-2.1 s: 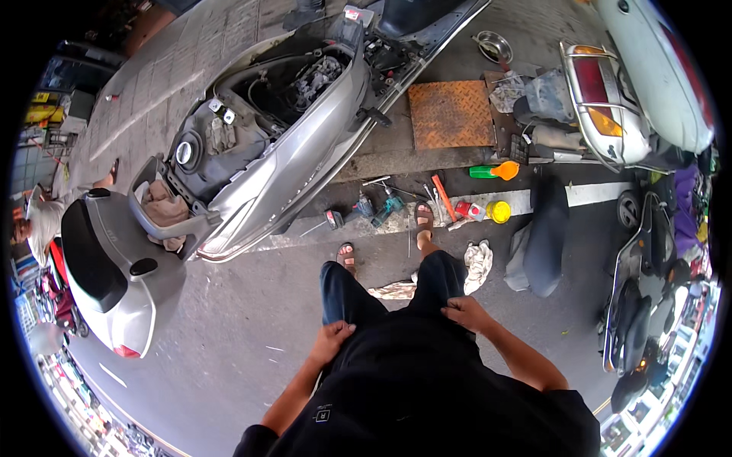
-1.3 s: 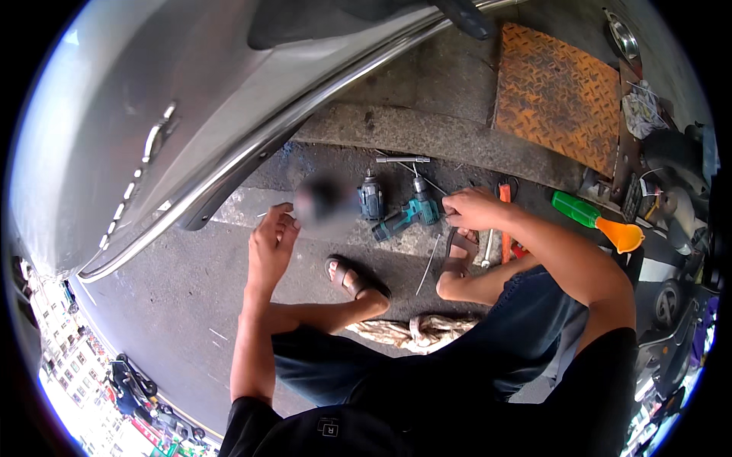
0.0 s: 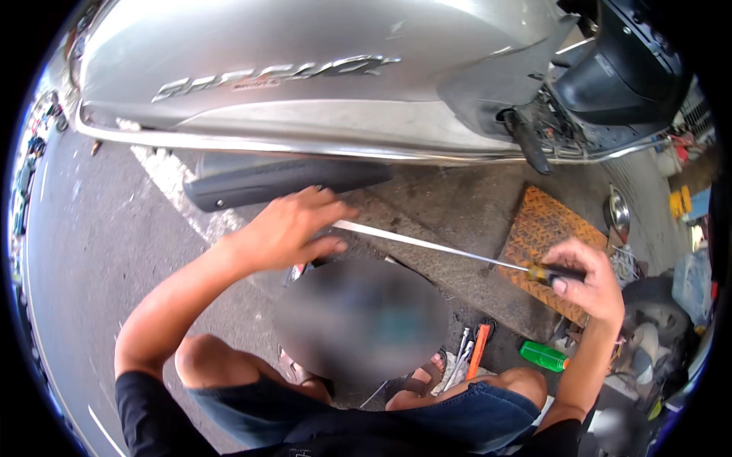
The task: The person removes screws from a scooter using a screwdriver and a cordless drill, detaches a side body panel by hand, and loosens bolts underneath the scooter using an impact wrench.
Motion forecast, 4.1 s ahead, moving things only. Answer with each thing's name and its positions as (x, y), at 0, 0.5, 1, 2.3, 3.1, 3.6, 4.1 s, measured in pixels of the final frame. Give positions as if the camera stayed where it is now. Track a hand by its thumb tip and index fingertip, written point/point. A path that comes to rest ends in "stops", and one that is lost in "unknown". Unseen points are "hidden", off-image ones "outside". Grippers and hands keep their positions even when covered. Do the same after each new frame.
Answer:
long screwdriver with black and yellow handle: (480, 258) (595, 271) (633, 255) (590, 211) (593, 208) (593, 209) (601, 198)
left hand: (339, 247)/(351, 215) (421, 263)/(421, 253) (530, 168)/(521, 161) (539, 150)/(530, 151) (542, 150)/(533, 152) stops
right hand: (553, 283)/(550, 262) (550, 237)/(533, 244) (636, 177)/(624, 178) (545, 146)/(539, 148) (552, 139)/(542, 152) (555, 137)/(545, 151) (548, 134)/(543, 146)

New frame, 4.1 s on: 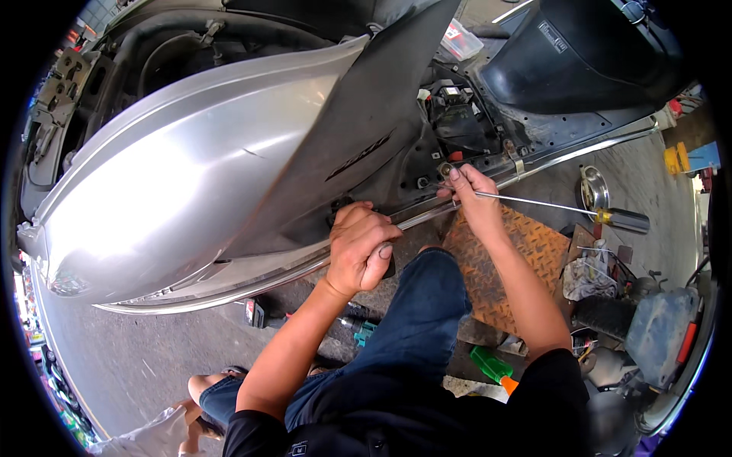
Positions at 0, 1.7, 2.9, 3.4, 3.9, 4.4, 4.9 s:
long screwdriver with black and yellow handle: (558, 207) (528, 246) (503, 234) (511, 231) (510, 256) (513, 335) (491, 285)
left hand: (395, 246)/(396, 235) (410, 192)/(412, 184) (406, 178)/(406, 170) (411, 176)/(411, 168) (402, 174)/(408, 171) (409, 177)/(410, 173) (415, 164)/(415, 160)
right hand: (451, 170)/(449, 182) (449, 190)/(447, 191) (435, 183)/(435, 187) (435, 180)/(433, 183) (454, 195)/(450, 196) (474, 302)/(471, 307) (460, 319)/(462, 325)

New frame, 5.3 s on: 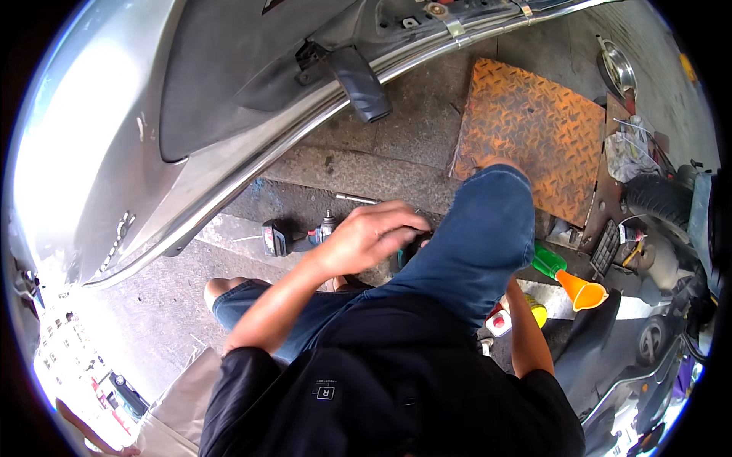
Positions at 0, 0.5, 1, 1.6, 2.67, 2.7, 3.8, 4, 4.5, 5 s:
long screwdriver with black and yellow handle: (518, 211) (490, 268) stops
teal cordless drill: (407, 251) (400, 244) (396, 236) (523, 227) (591, 23) (590, 23) (582, 7) outside stops
left hand: (406, 232)/(416, 223) (380, 228)/(385, 244) (379, 216)/(372, 233) (452, 176)/(460, 185) (425, 56)/(418, 56) (421, 55)/(415, 55) (412, 56)/(407, 59) (410, 57)/(408, 61) (408, 59)/(408, 62) (403, 54)/(402, 60)
right hand: (481, 261)/(483, 259) (496, 252)/(498, 249) (468, 249)/(470, 247) (505, 232)/(506, 230) (574, 16)/(582, 27) (574, 17)/(581, 27) (574, 9)/(577, 11) outside/(576, 3) outside/(574, 1) outside/(578, 5)

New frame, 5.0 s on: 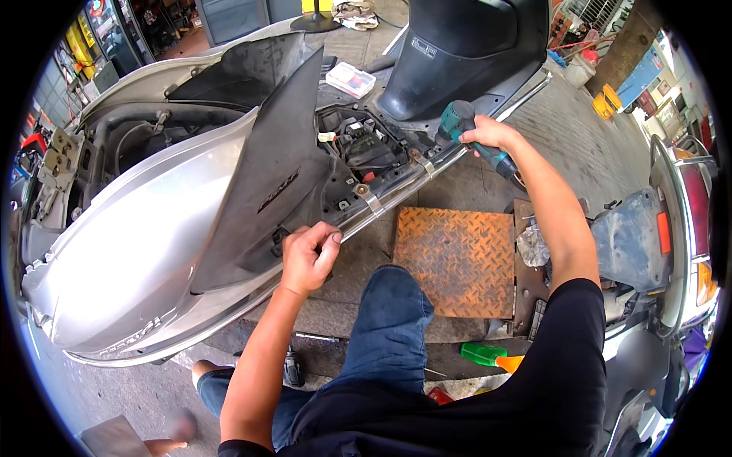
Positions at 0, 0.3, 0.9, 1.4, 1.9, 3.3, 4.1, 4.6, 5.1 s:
teal cordless drill: (469, 129) (468, 128) (453, 197) (344, 255) (361, 273) (405, 295) (329, 212) (329, 213) (301, 210)
left hand: (334, 235)/(335, 239) (334, 234)/(333, 238) (349, 239)/(337, 217) (342, 223)/(347, 220) (368, 253)/(343, 248) (391, 276)/(379, 259) (296, 225)/(312, 223) (300, 230)/(317, 227) (333, 254)/(326, 249)
right hand: (461, 139)/(468, 142) (461, 139)/(467, 141) (445, 212)/(441, 195) (361, 272)/(365, 244) (428, 151)/(438, 146) (377, 292)/(387, 263) (318, 240)/(321, 225) (321, 241)/(326, 226) (304, 234)/(313, 227)

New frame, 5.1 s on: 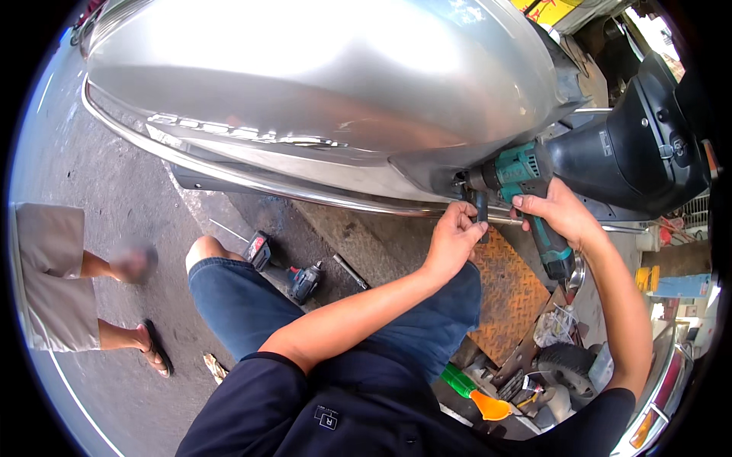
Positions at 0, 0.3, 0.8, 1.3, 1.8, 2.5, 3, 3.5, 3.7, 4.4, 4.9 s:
teal cordless drill: (524, 181) (521, 178) (520, 177) (521, 185) (523, 224) (479, 245) (496, 279) (452, 334) (459, 359) (314, 322) (183, 213)
left hand: (485, 224)/(476, 215) (482, 223)/(473, 221) (478, 219)/(470, 217) (478, 217)/(469, 212) (429, 188)/(432, 177) (428, 183)/(426, 174) (389, 284)/(389, 278) (419, 301)/(417, 294) (418, 317)/(420, 311) (230, 211)/(233, 197) (192, 269)/(164, 214)
right hand: (517, 198)/(513, 198) (515, 198)/(514, 198) (510, 198)/(510, 197) (513, 204)/(512, 201) (512, 240)/(507, 224) (480, 256)/(464, 243) (502, 286)/(484, 270) (444, 354)/(430, 337) (435, 380)/(427, 359) (303, 343)/(305, 319) (194, 235)/(200, 204)

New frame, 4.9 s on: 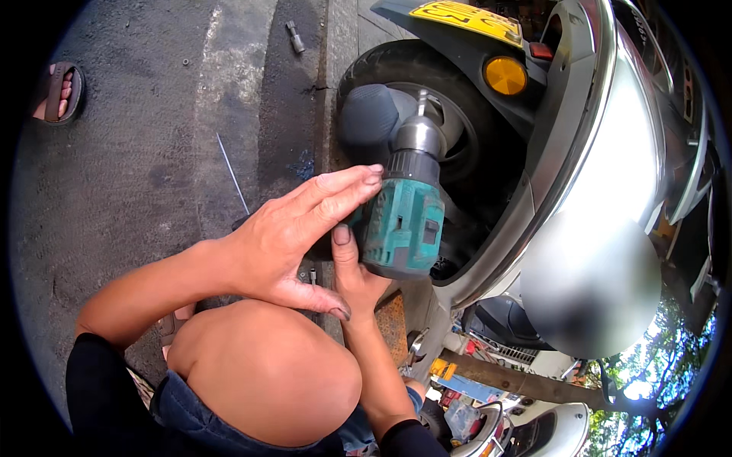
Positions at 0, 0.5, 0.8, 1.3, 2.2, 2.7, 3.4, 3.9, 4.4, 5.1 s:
teal cordless drill: (403, 217) (389, 183) (406, 167) (409, 172) (408, 175) (410, 174) (403, 175) (403, 176) (369, 163) (304, 251)
left hand: (346, 303)/(381, 185) (402, 222)/(424, 191) (419, 199)/(438, 187) (421, 202)/(441, 194) (422, 208)/(440, 193) (425, 209)/(441, 197) (417, 209)/(433, 202) (417, 213)/(432, 202) (367, 196)/(381, 181) (280, 257)/(317, 244)
right hand: (338, 230)/(380, 198) (517, 220)/(504, 181) (531, 220)/(521, 175) (535, 220)/(520, 183) (537, 221)/(520, 183) (538, 219)/(518, 181) (531, 219)/(512, 181) (531, 214)/(514, 177) (497, 175)/(493, 164) (373, 325)/(369, 325)

